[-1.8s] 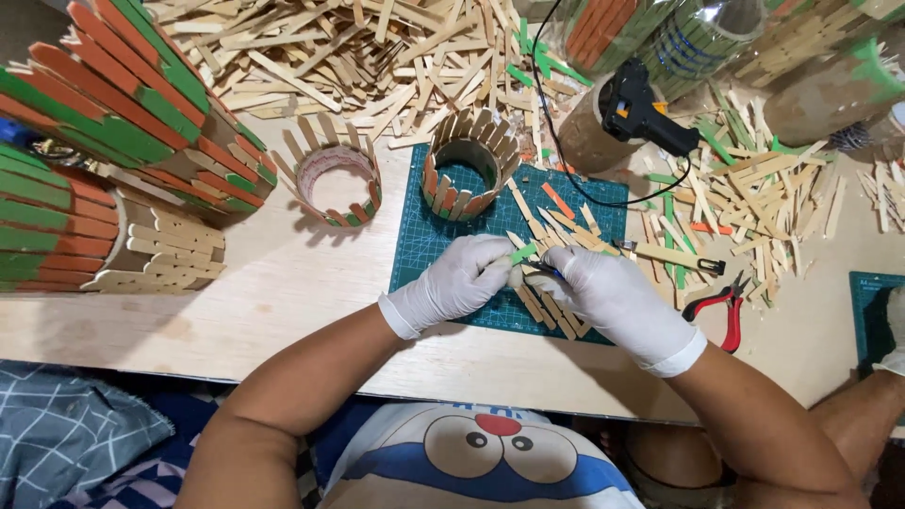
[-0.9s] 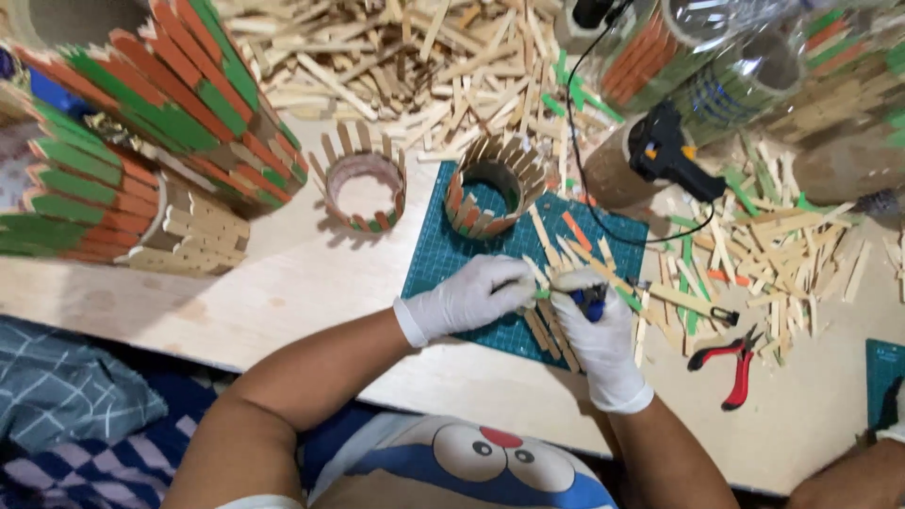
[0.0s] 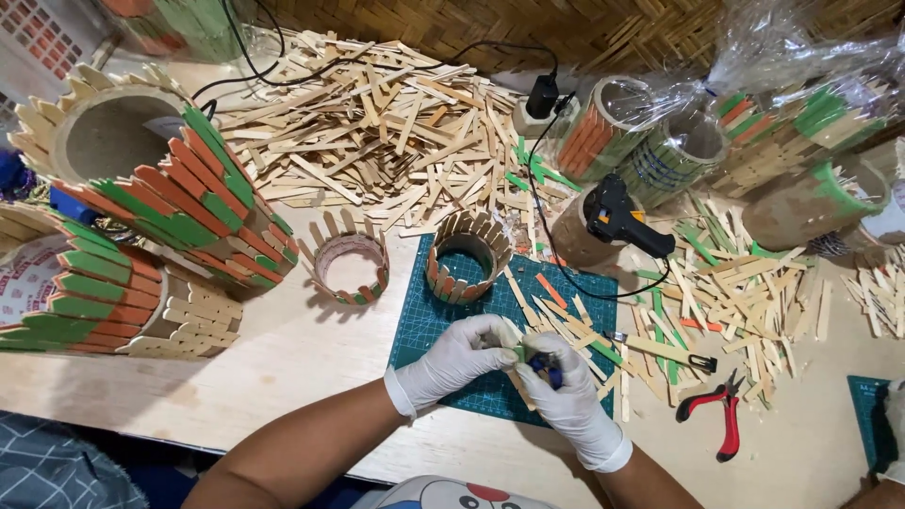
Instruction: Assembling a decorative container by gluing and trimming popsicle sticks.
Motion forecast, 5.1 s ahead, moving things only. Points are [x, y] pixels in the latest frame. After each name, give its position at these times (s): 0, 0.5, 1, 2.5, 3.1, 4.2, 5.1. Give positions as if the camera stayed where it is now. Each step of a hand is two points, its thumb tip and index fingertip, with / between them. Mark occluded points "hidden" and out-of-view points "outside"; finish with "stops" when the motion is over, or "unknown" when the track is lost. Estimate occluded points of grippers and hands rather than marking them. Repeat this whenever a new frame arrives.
short green popsicle stick: [520, 352] [533, 343] [528, 341] [514, 321] stops
blue-handled cutting pliers: [546, 369] [562, 351] [553, 349] [543, 358] stops
left hand: [519, 356]/[514, 350] [523, 360]/[524, 371] [520, 350]/[526, 357] [506, 332]/[509, 346] stops
right hand: [517, 368]/[525, 343] [526, 350]/[543, 321] [533, 345]/[539, 314] [529, 358]/[540, 351] [524, 356]/[534, 343] stops

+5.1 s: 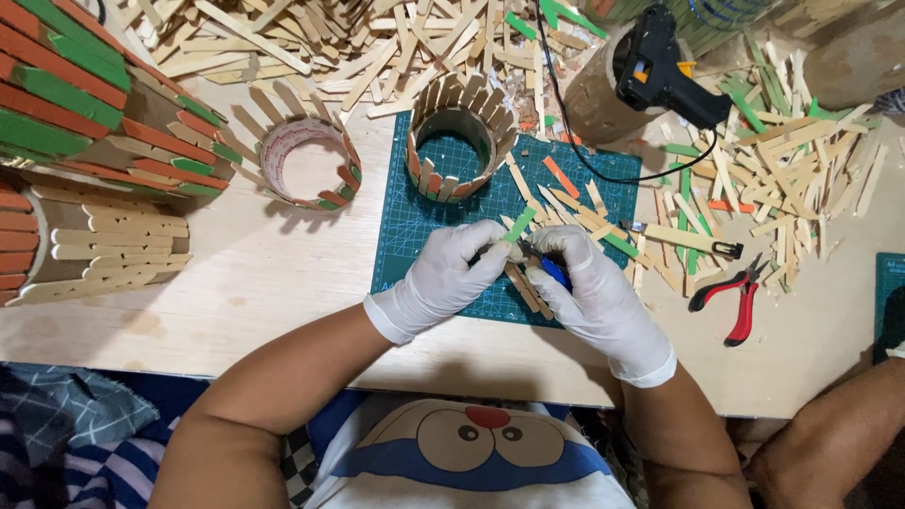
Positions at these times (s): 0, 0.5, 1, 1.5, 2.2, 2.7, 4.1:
right hand: [528, 270]/[537, 246] [536, 257]/[542, 249] [531, 257]/[537, 252] [538, 252]/[541, 250] [539, 248]/[535, 246] [531, 253]/[531, 242] [536, 257]/[540, 253]

